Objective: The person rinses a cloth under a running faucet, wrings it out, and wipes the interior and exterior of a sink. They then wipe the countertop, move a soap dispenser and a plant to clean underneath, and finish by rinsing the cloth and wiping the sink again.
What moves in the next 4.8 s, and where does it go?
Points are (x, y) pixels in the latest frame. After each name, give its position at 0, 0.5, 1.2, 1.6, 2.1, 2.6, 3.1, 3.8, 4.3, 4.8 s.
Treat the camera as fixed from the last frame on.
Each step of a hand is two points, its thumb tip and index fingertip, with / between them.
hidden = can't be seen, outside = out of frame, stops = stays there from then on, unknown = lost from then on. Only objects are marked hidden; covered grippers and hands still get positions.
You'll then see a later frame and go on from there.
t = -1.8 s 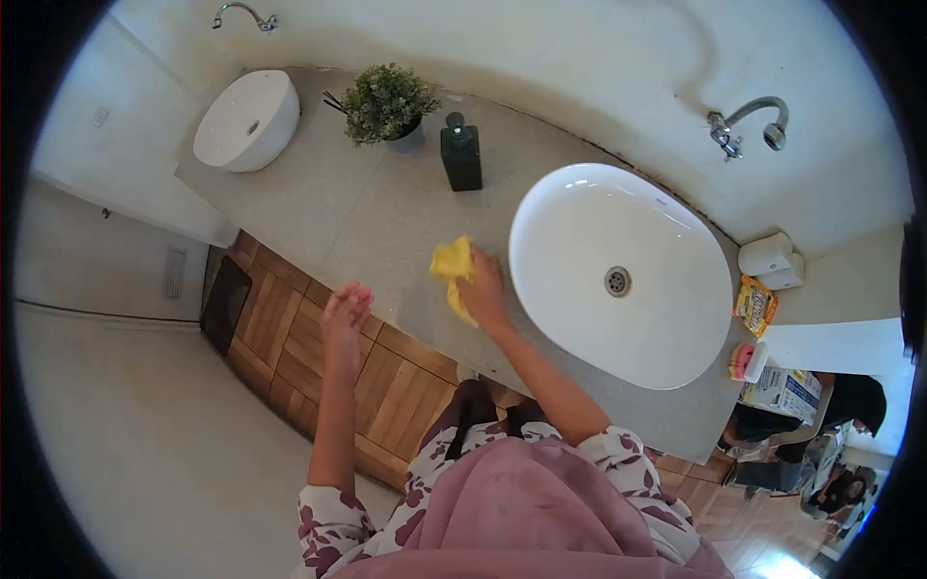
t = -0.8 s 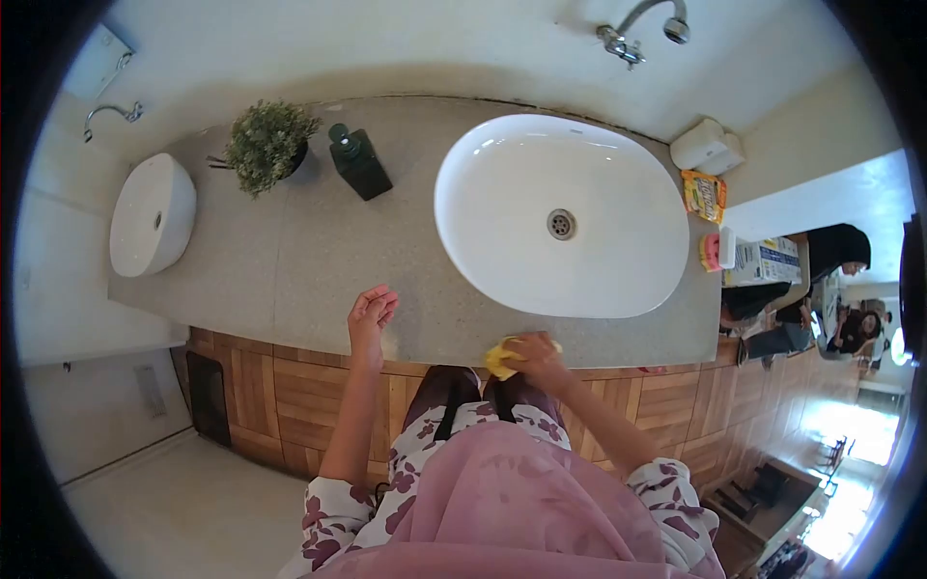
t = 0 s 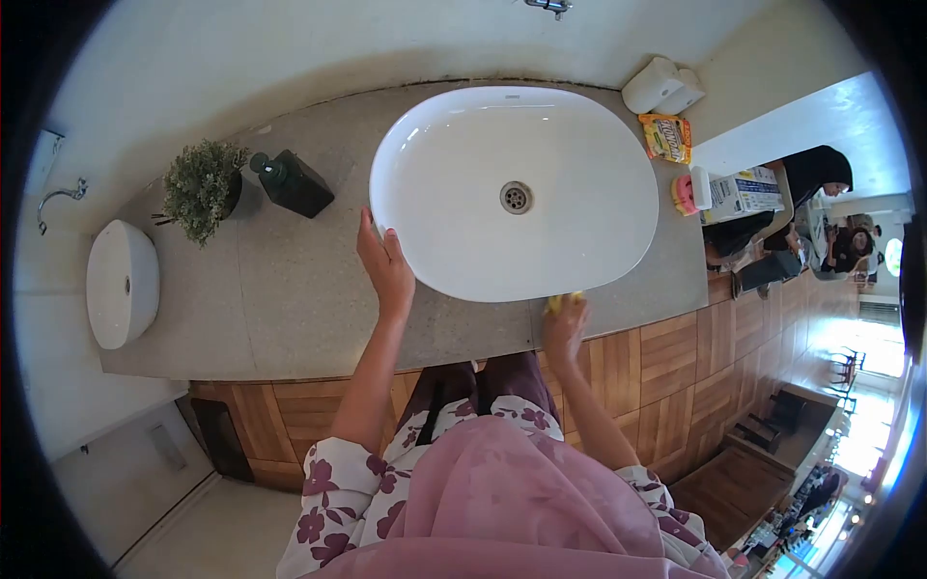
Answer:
yellow cloth: (563, 303) (533, 322) (400, 393) (588, 315) (407, 407) (623, 293) (394, 351) (505, 305) (588, 345) (532, 200)
left hand: (392, 228)/(366, 210) (390, 230)/(370, 209) (390, 233)/(370, 209) (389, 232)/(369, 210) (389, 231)/(370, 209) (392, 230)/(375, 206) (393, 230)/(377, 207) (390, 227)/(372, 206) (389, 231)/(356, 208) (555, 193)/(535, 184)
right hand: (552, 314)/(566, 291) (544, 338)/(548, 312) (396, 379)/(384, 350) (577, 334)/(587, 307) (401, 393)/(383, 368) (615, 305)/(631, 291) (406, 367)/(397, 349) (488, 325)/(492, 316) (599, 350)/(579, 317) (573, 207)/(560, 191)

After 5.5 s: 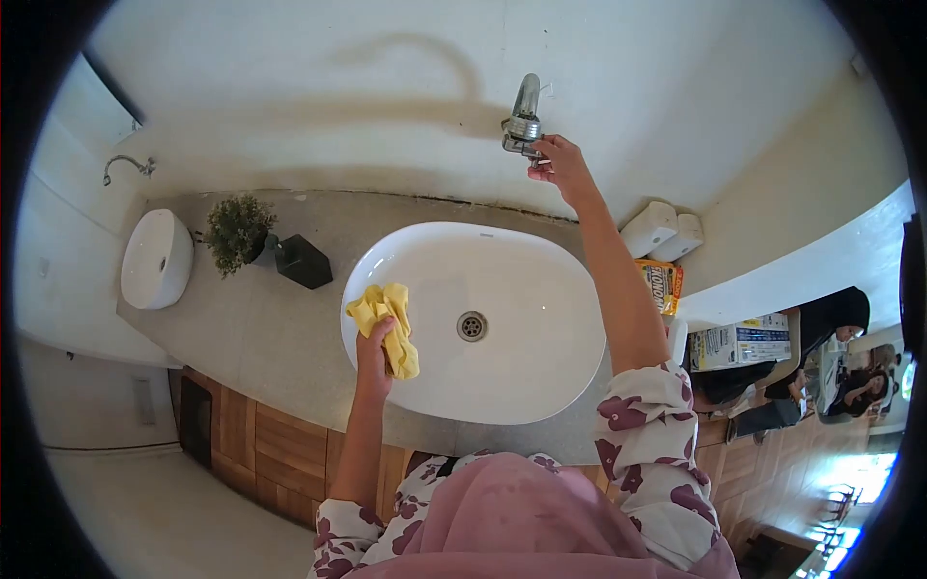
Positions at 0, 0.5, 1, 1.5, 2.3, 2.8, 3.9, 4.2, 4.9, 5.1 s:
yellow cloth: (387, 321) (377, 291) (379, 270) (389, 269) (436, 286) (474, 325) (488, 323) (479, 345) (484, 343) (466, 339)
left hand: (388, 318)/(392, 306) (378, 286)/(383, 276) (381, 262)/(385, 255) (393, 260)/(396, 253) (443, 284)/(441, 274) (483, 316)/(476, 305) (487, 326)/(475, 308) (479, 337)/(470, 319) (481, 341)/(484, 331) (453, 302)/(457, 297)
right hand: (535, 141)/(532, 143) (534, 143)/(534, 139) (532, 147)/(532, 138) (531, 149)/(530, 135) (491, 304)/(486, 307) (496, 320)/(496, 319) (520, 298)/(527, 287) (448, 273)/(451, 263) (505, 311)/(501, 306) (505, 305)/(499, 304)

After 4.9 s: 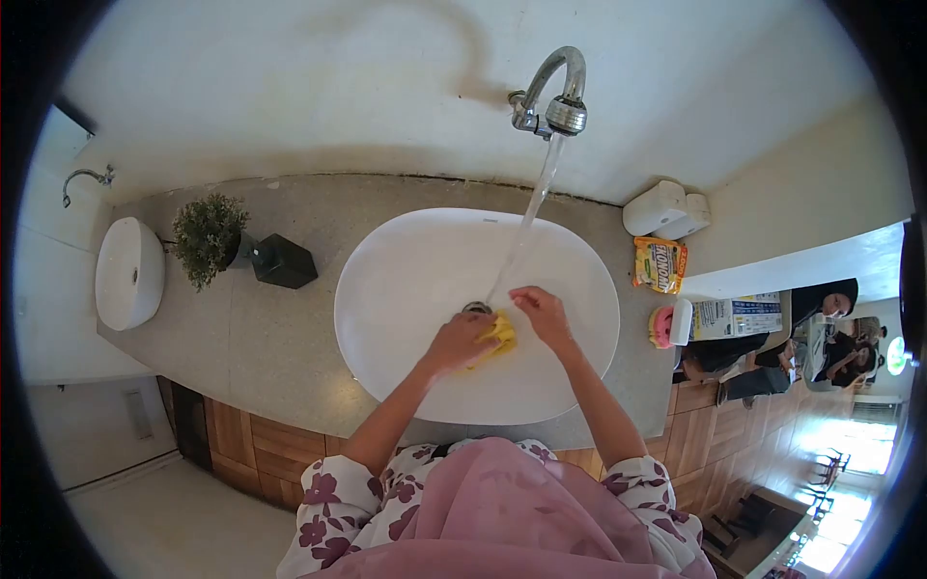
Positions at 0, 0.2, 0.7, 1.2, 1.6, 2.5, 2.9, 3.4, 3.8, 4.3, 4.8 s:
yellow cloth: (494, 337) (475, 334) (471, 334) (473, 347) (472, 358) (495, 321) stops
left hand: (492, 337)/(493, 324) (458, 295)/(461, 289) (454, 280)/(453, 249) (466, 336)/(484, 306) (470, 337)/(473, 323) (496, 288)/(493, 292) (498, 304)/(492, 297) (495, 305)/(489, 296) stops
right hand: (515, 302)/(509, 296) (513, 295)/(506, 293) (503, 314)/(502, 306) (505, 281)/(512, 249) (499, 340)/(486, 320) (513, 295)/(516, 290) (565, 173)/(575, 158) (545, 125)/(545, 114) stops

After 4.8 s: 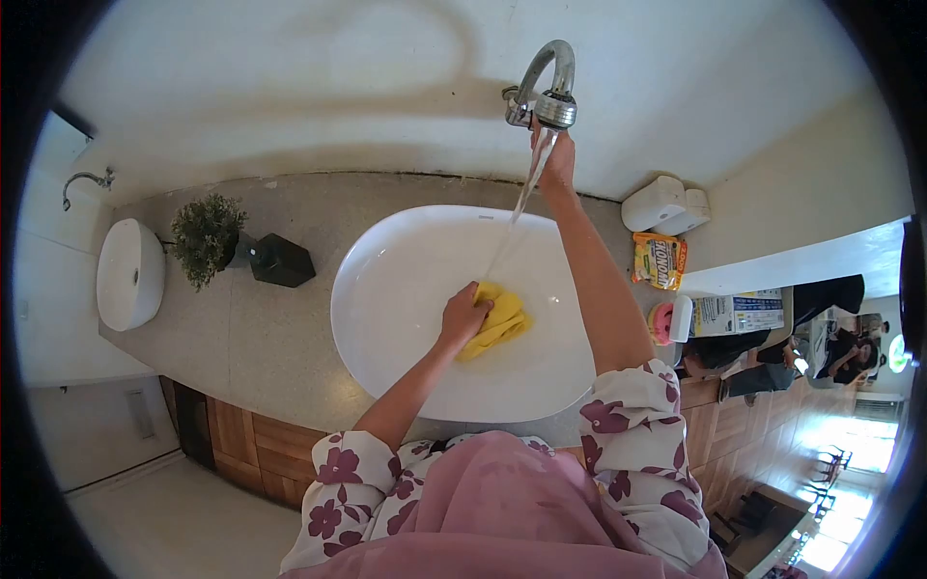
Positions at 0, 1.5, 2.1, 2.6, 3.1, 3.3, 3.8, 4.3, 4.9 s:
yellow cloth: (495, 318) (485, 299) (485, 291) (487, 288) (505, 295) (524, 297) (502, 299) (458, 300) (463, 293)
left hand: (491, 302)/(482, 298) (468, 278)/(453, 255) (478, 277)/(476, 269) (477, 267)/(478, 263) (509, 282)/(516, 283) (526, 325)/(520, 296) (485, 336)/(488, 321) (459, 308)/(455, 301) (466, 299)/(464, 287)
right hand: (540, 119)/(540, 110) (495, 257)/(497, 259) (503, 282)/(504, 270) (501, 271)/(508, 266) (539, 282)/(543, 280) (557, 267)/(560, 267) (548, 260)/(550, 260) (493, 262)/(487, 257) (517, 272)/(508, 270)

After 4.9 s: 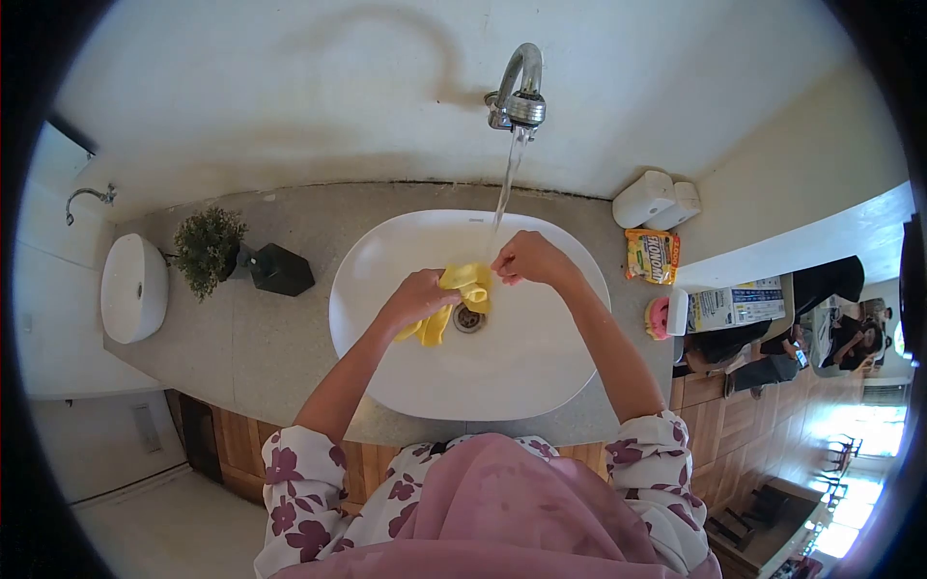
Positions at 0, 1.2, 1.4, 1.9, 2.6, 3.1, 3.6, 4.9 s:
yellow cloth: (456, 294) (435, 309) (435, 300) (429, 286) (403, 283) (435, 296) (468, 304) (480, 309)
left hand: (459, 299)/(457, 288) (424, 346)/(424, 308) (425, 338)/(422, 303) (423, 315)/(414, 286) (403, 306)/(393, 281) (434, 313)/(432, 285) (470, 299)/(455, 264) (486, 323)/(504, 318)
right hand: (508, 271)/(499, 269) (534, 101)/(519, 115) (528, 99)/(518, 118) (548, 170)/(535, 171) (463, 411)/(446, 377) (497, 328)/(497, 281) (459, 321)/(465, 270) (484, 257)/(467, 264)

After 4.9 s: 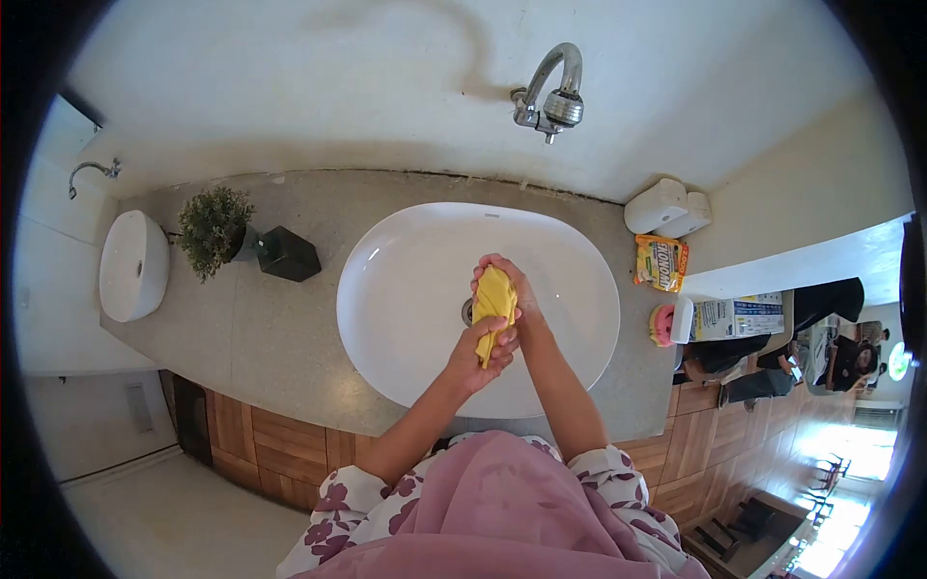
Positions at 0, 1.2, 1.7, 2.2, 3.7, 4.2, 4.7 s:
yellow cloth: (494, 305) hidden (504, 323) (483, 301) (483, 284) (531, 229) (398, 334)
left hand: (500, 320)/(518, 315) (510, 345)/(493, 346) (513, 338)/(529, 352) (503, 313)/(499, 321) (487, 312)/(467, 294) (447, 310)/(441, 287) (375, 282)/(378, 270)
right hand: (500, 253)/(482, 259) (476, 304)/(478, 290) (524, 263)/(473, 255) (469, 267)/(468, 260) (475, 270)/(487, 249) (521, 251)/(545, 220) (425, 349)/(401, 333)

